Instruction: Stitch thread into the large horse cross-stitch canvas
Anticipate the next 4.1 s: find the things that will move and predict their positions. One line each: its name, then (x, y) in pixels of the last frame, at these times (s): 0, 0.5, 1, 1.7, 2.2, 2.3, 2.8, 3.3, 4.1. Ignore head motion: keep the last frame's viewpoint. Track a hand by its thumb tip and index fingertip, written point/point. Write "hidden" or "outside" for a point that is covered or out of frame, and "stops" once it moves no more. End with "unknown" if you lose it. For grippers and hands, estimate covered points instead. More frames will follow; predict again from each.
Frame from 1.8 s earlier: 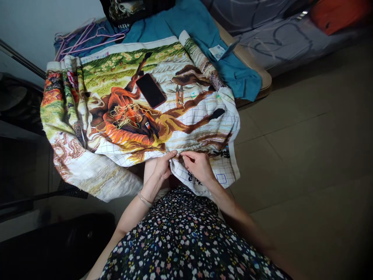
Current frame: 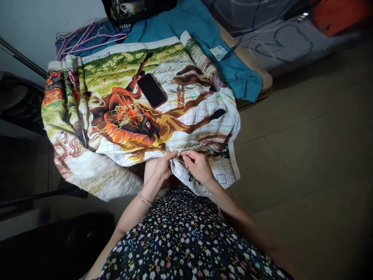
needle with pale yellow thread: (181, 156) (180, 155) (180, 156) (179, 154) (176, 158) (180, 156) (179, 151) (183, 147) (203, 149)
right hand: (184, 156)/(180, 156) (183, 156)/(179, 156) (181, 156)/(180, 156) (179, 154)/(181, 153) (178, 157)/(177, 160) (183, 154)/(182, 158) (180, 150)/(181, 152) (188, 140)/(191, 142) (211, 136)/(212, 138)

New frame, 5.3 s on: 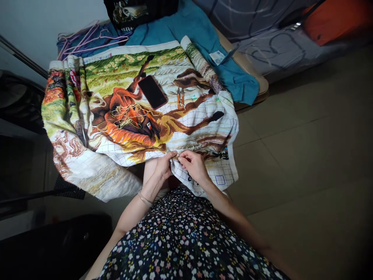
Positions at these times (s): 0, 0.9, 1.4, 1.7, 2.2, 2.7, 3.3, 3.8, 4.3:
needle with pale yellow thread: (178, 156) (178, 151) (201, 143) (180, 156) stops
left hand: (178, 152)/(176, 150) (177, 151)/(175, 148) (176, 152)/(173, 143) (177, 152)/(175, 145) (177, 152)/(174, 145) (178, 152)/(175, 151) (176, 152)/(173, 152) unknown
right hand: (179, 157)/(180, 160) (181, 150)/(180, 152) (209, 140)/(209, 142) (182, 157)/(178, 156) (182, 156)/(178, 156) (179, 156)/(180, 158) (179, 156)/(177, 159) (178, 154)/(179, 155) (179, 157)/(177, 157)

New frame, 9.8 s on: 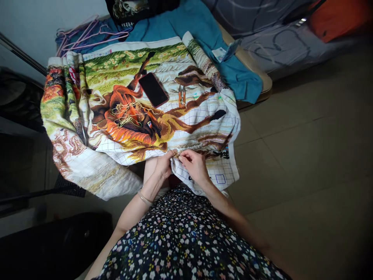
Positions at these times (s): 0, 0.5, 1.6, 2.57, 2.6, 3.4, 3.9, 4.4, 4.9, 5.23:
needle with pale yellow thread: (179, 156) (179, 153) (189, 140) (180, 155) (180, 155) (178, 156) (179, 149) (213, 136) (180, 156) (180, 155)
right hand: (180, 156)/(180, 158) (179, 153)/(181, 152) (197, 134)/(196, 136) (185, 156)/(179, 154) (185, 156)/(179, 154) (180, 157)/(179, 159) (179, 152)/(177, 150) (234, 131)/(230, 135) (183, 156)/(178, 155) (183, 156)/(177, 155)

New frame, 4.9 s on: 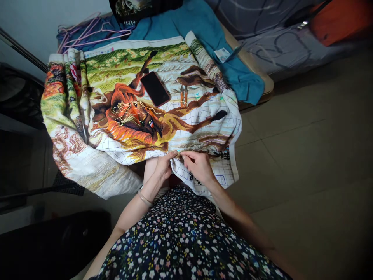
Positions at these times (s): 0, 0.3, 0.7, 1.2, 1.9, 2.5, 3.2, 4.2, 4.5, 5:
needle with pale yellow thread: (181, 156) (180, 154) (180, 156) (178, 155) (211, 140) (181, 154) (178, 155) (196, 146) (181, 154) (180, 154)
right hand: (184, 155)/(178, 155) (184, 156)/(178, 155) (181, 156)/(179, 157) (179, 155)/(179, 157) (222, 134)/(219, 136) (183, 155)/(178, 155) (180, 156)/(179, 158) (200, 144)/(201, 146) (183, 155)/(179, 155) (183, 155)/(178, 158)

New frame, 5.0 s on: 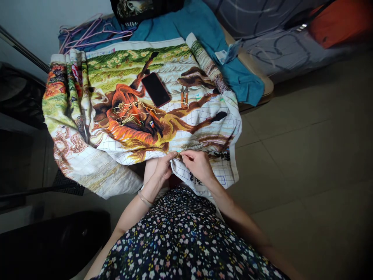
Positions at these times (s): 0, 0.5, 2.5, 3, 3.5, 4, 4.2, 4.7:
needle with pale yellow thread: (180, 154) (179, 156) (216, 135) (180, 154) (179, 155) (177, 156) (178, 153) (219, 141)
right hand: (183, 156)/(178, 158) (180, 156)/(180, 158) (236, 128)/(230, 132) (184, 155)/(178, 155) (181, 156)/(178, 157) (178, 156)/(178, 159) (178, 154)/(179, 152) (238, 126)/(235, 130)

